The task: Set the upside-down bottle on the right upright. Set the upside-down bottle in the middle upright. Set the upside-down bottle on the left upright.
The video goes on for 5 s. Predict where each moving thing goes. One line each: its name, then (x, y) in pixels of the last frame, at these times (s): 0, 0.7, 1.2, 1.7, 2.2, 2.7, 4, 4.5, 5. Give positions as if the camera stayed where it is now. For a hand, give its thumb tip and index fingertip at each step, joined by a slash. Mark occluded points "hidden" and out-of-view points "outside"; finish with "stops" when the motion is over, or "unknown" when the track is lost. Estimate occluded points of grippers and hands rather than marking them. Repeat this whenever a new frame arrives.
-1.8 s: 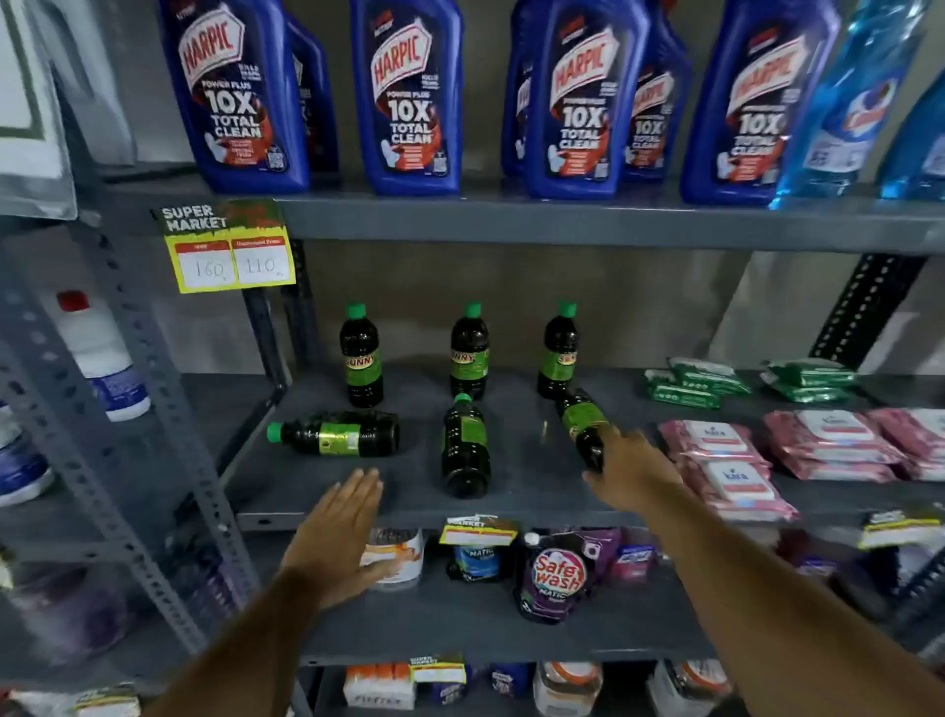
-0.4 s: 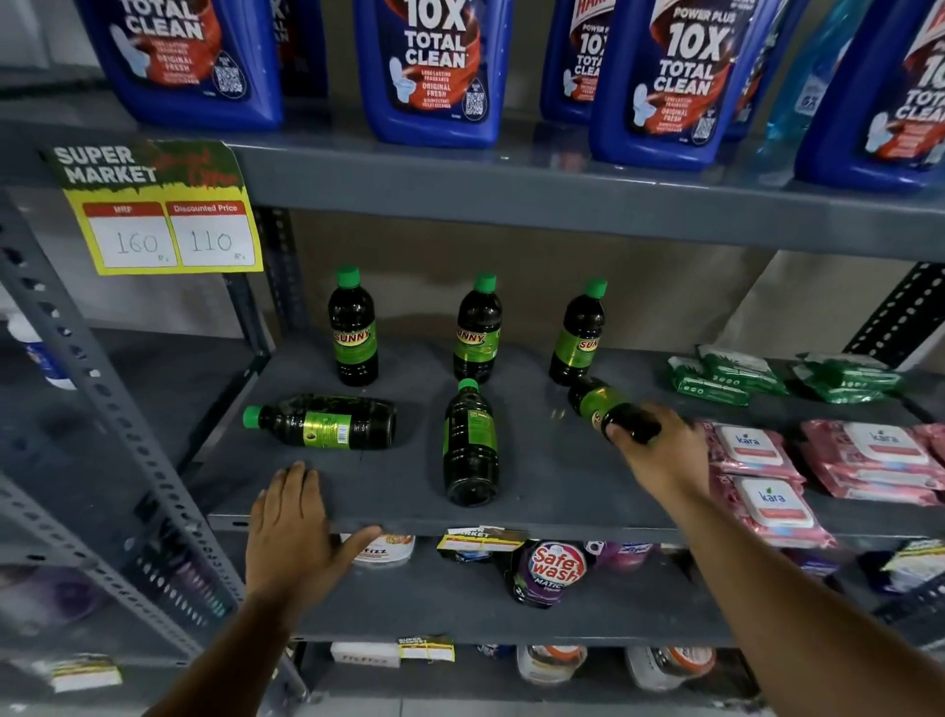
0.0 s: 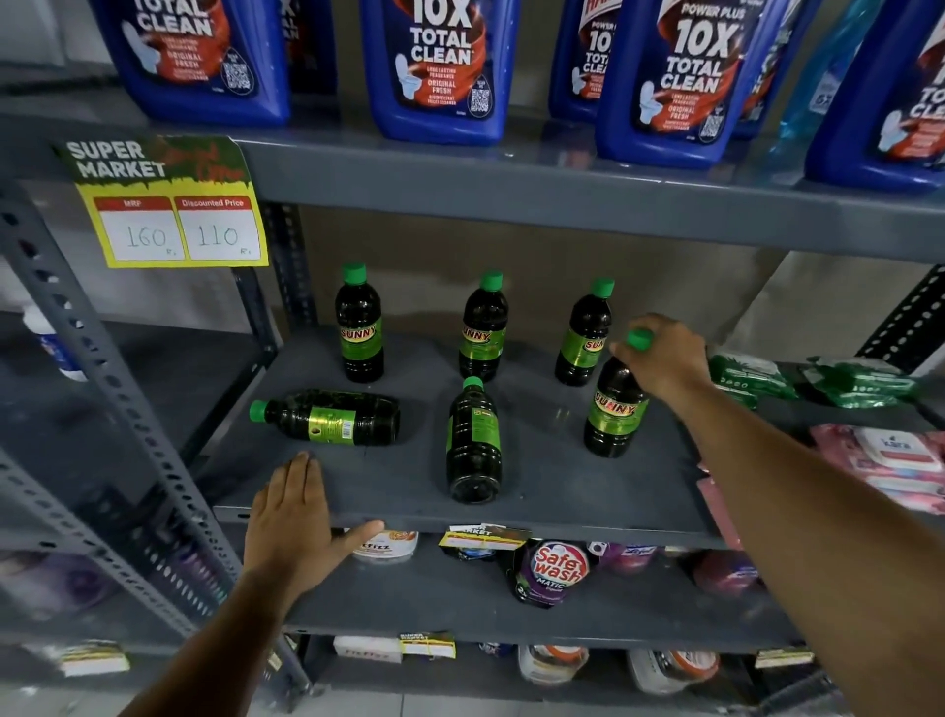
dark Sunny bottle with green cap: (474, 442) (474, 442) (474, 442) (474, 442) (471, 440) (485, 387) (485, 393) stops
left hand: (381, 522)/(306, 461) (378, 520)/(286, 442) (373, 520)/(289, 442) (362, 518)/(282, 437) (361, 518)/(284, 437) (360, 519)/(285, 435) (360, 521)/(285, 437) (348, 516)/(262, 437) (349, 518)/(260, 439)
right hand: (611, 343)/(628, 324) (591, 430)/(623, 409) (582, 443)/(620, 415) (577, 443)/(633, 411) (436, 428)/(488, 423) (455, 409)/(492, 380) (447, 437)/(507, 394) (365, 482)/(383, 417) (344, 451)/(354, 390)

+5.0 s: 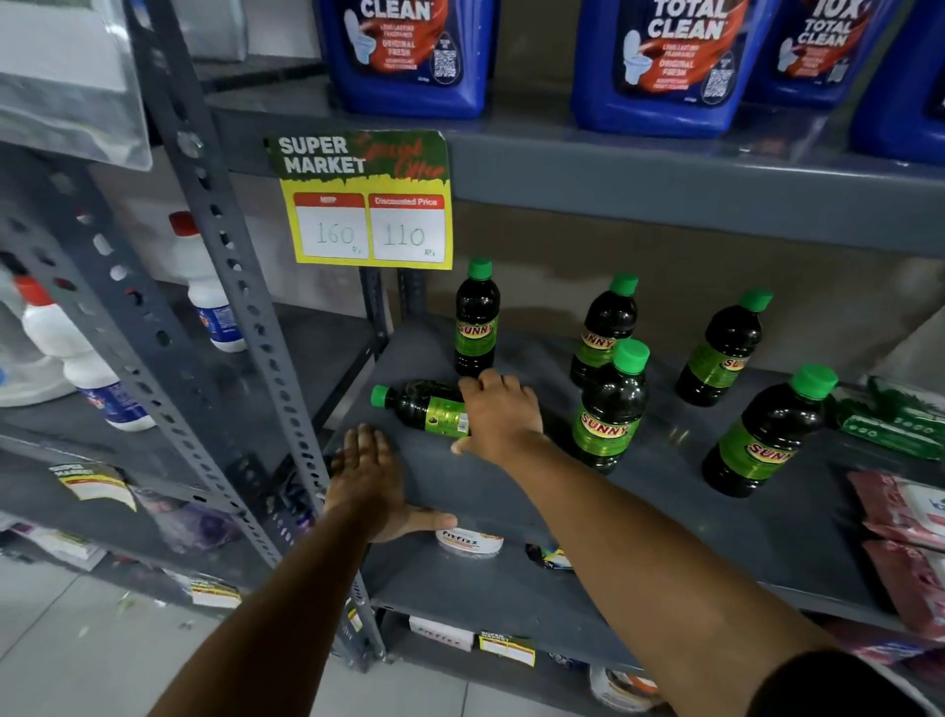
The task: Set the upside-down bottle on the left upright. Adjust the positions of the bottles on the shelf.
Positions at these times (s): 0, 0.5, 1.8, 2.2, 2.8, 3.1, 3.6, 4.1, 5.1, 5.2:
dark Sunny bottle with green cap: (610, 409) (610, 409) (610, 409) (610, 409) (610, 409) (610, 409) (602, 434) (614, 457) stops
dark Sunny bottle with green cap: (442, 411) (443, 381) (452, 380) (448, 412) (439, 424) stops
left hand: (461, 518)/(376, 424) (457, 516)/(374, 423) (448, 517)/(377, 423) (440, 523)/(376, 425) (443, 521)/(375, 424) (406, 518)/(374, 425) (448, 512)/(375, 423) (445, 487)/(375, 426) stops
right hand: (454, 447)/(468, 386) (450, 417)/(482, 379) (433, 432)/(466, 396) (432, 465)/(460, 427) (443, 491)/(482, 424) (570, 459)/(652, 424) (570, 490)/(605, 456) (579, 518)/(611, 477) (705, 479)/(790, 484) (722, 463)/(837, 467)

